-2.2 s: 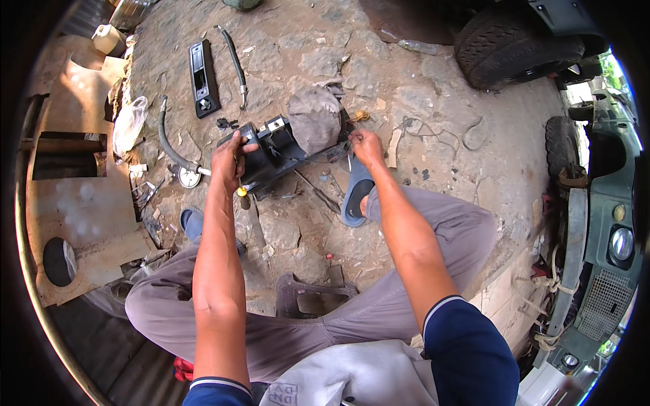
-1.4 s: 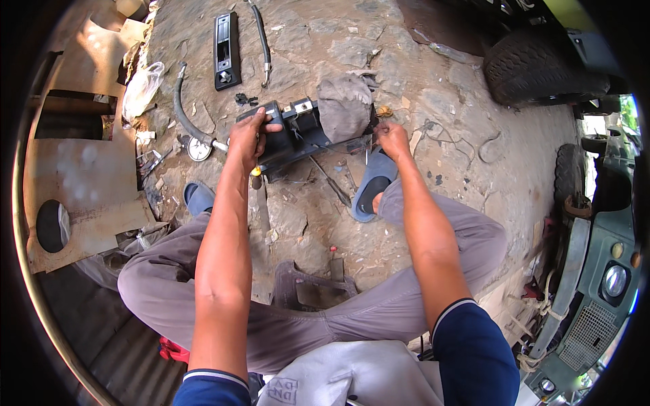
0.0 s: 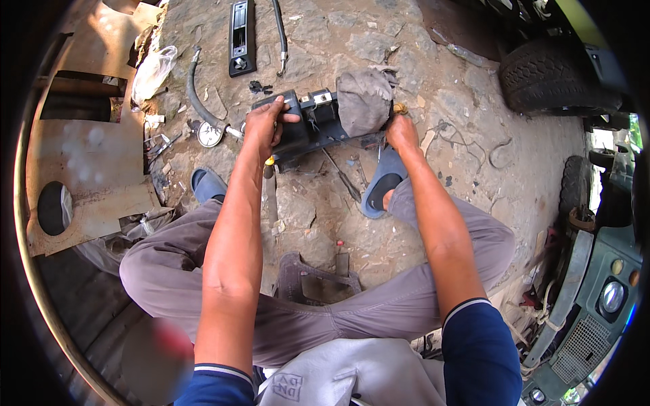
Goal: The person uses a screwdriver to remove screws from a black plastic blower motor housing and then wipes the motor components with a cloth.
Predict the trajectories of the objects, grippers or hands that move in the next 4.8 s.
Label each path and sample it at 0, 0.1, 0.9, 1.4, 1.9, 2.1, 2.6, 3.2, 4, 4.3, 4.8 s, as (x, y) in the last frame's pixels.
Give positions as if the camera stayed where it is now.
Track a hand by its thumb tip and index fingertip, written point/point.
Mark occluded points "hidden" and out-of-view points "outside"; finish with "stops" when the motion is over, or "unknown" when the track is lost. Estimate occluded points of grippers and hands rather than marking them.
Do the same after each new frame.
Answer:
small metal socket wrench: (390, 119) (392, 119) (391, 122) (391, 121) (392, 121) (393, 124) (398, 132) (404, 145) (404, 145) (401, 141) (394, 124)
right hand: (393, 127)/(392, 125) (394, 126)/(395, 124) (391, 127)/(394, 125) (392, 125)/(395, 125) (391, 126)/(394, 119) (394, 129)/(395, 122) (399, 143)/(399, 144) (374, 146)/(377, 141) (376, 147)/(378, 143) (409, 137)/(410, 137) (393, 127)/(391, 123)

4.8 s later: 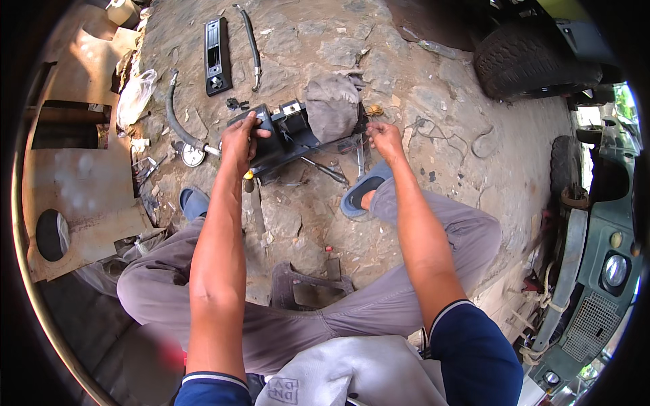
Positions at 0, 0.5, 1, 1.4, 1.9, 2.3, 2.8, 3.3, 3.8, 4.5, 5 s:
yellow and black handled screwdriver: (249, 180) (249, 180) (249, 180) (249, 180) (249, 180) (249, 180) (249, 180) (262, 186) (426, 138) (408, 108) (405, 107)
small metal socket wrench: (369, 126) (370, 123) (371, 126) (368, 125) (369, 127) (366, 126) (376, 143) (384, 144) stops
left hand: (254, 112)/(260, 122) (253, 112)/(260, 124) (255, 111)/(261, 122) (255, 111)/(261, 123) (255, 112)/(263, 124) (254, 113)/(261, 124) (256, 111)/(263, 122) (253, 108)/(263, 115) (265, 113)/(254, 110) (261, 122)/(241, 113) (264, 122)/(246, 116)
right hand: (369, 129)/(367, 125) (370, 125)/(370, 122) (370, 128)/(368, 125) (368, 128)/(367, 124) (369, 128)/(369, 125) (364, 124)/(368, 126) (368, 132)/(370, 144) (253, 194)/(261, 186) (431, 149)/(439, 133) (406, 112)/(404, 100) (403, 111)/(406, 98)

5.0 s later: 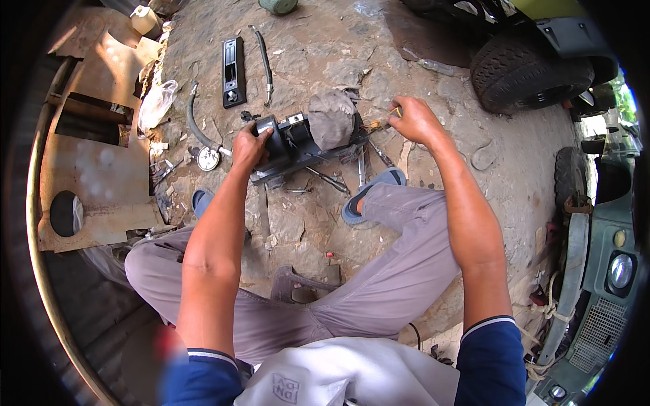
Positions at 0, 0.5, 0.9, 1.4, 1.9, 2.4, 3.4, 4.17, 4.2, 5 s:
yellow and black handled screwdriver: (392, 115) (393, 114) (394, 114) (394, 114) (391, 116) (379, 116) (380, 114) (382, 117) stops
right hand: (392, 119)/(395, 108) (392, 119)/(395, 108) (393, 118)/(396, 108) (393, 119)/(395, 108) (390, 120)/(390, 104) (371, 110)/(383, 97) (381, 115)/(395, 101) (378, 113)/(391, 102) (378, 113)/(391, 101) (376, 122)/(388, 107)

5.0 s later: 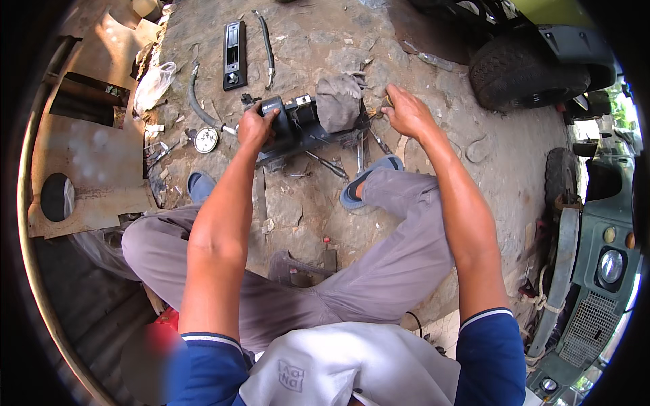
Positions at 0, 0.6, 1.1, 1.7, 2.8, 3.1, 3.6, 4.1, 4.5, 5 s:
right hand: (381, 107)/(392, 94) (381, 96)/(397, 84) (378, 108)/(385, 91) (393, 100)/(403, 88) (396, 106)/(399, 97) (385, 103)/(388, 92) stops

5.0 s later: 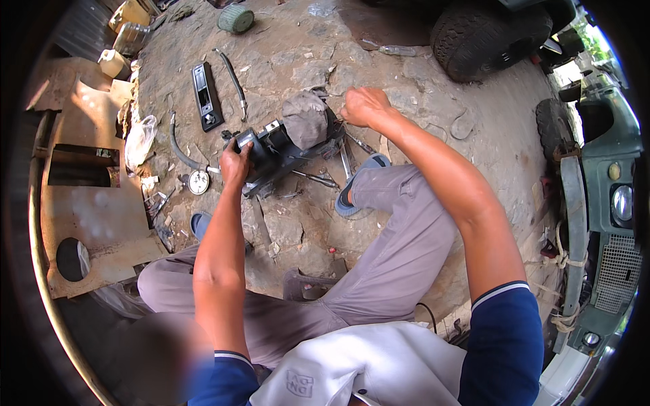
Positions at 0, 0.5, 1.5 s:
yellow and black handled screwdriver: (344, 111) (339, 98) (368, 61)
right hand: (350, 111)/(354, 102) (337, 107)/(347, 100) (361, 64)/(364, 61)

